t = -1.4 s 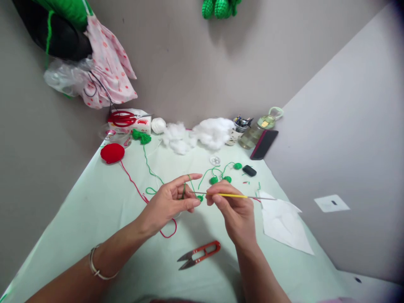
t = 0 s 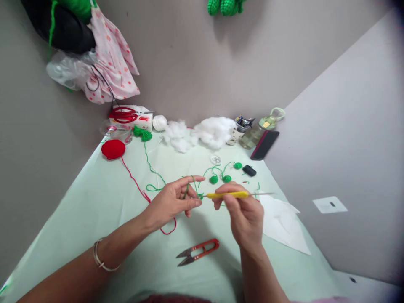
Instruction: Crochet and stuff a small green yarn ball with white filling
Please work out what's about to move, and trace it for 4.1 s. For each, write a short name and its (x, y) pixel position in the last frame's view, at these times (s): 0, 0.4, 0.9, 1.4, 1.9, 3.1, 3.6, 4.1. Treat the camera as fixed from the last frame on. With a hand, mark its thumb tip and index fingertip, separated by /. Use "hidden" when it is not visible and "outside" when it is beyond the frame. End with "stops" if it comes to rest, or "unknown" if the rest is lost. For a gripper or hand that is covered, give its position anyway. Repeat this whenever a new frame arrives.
yellow-handled crochet hook: (232, 194) (236, 204) (239, 206) (232, 235) (236, 200) (243, 211) (243, 215) (244, 205)
green working yarn strand: (196, 189) (201, 205) (203, 208) (199, 192) (198, 194) (198, 192) (196, 190) (198, 192)
left hand: (205, 201)/(205, 181) (203, 218)/(210, 198) (205, 212)/(213, 198) (202, 193)/(204, 180) (200, 198)/(205, 185) (203, 193)/(206, 182) stops
right hand: (226, 193)/(216, 194) (224, 199)/(217, 206) (219, 209)/(219, 209) (210, 210)/(202, 199) (216, 194)/(206, 210) (218, 202)/(210, 201) (218, 204)/(208, 202) (222, 199)/(217, 197)

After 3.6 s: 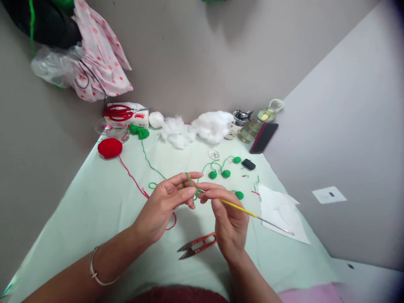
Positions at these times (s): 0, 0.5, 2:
yellow-handled crochet hook: (239, 208) (240, 198) (240, 194)
right hand: (214, 199)/(204, 197) (219, 193)/(213, 192) (220, 190)/(210, 188)

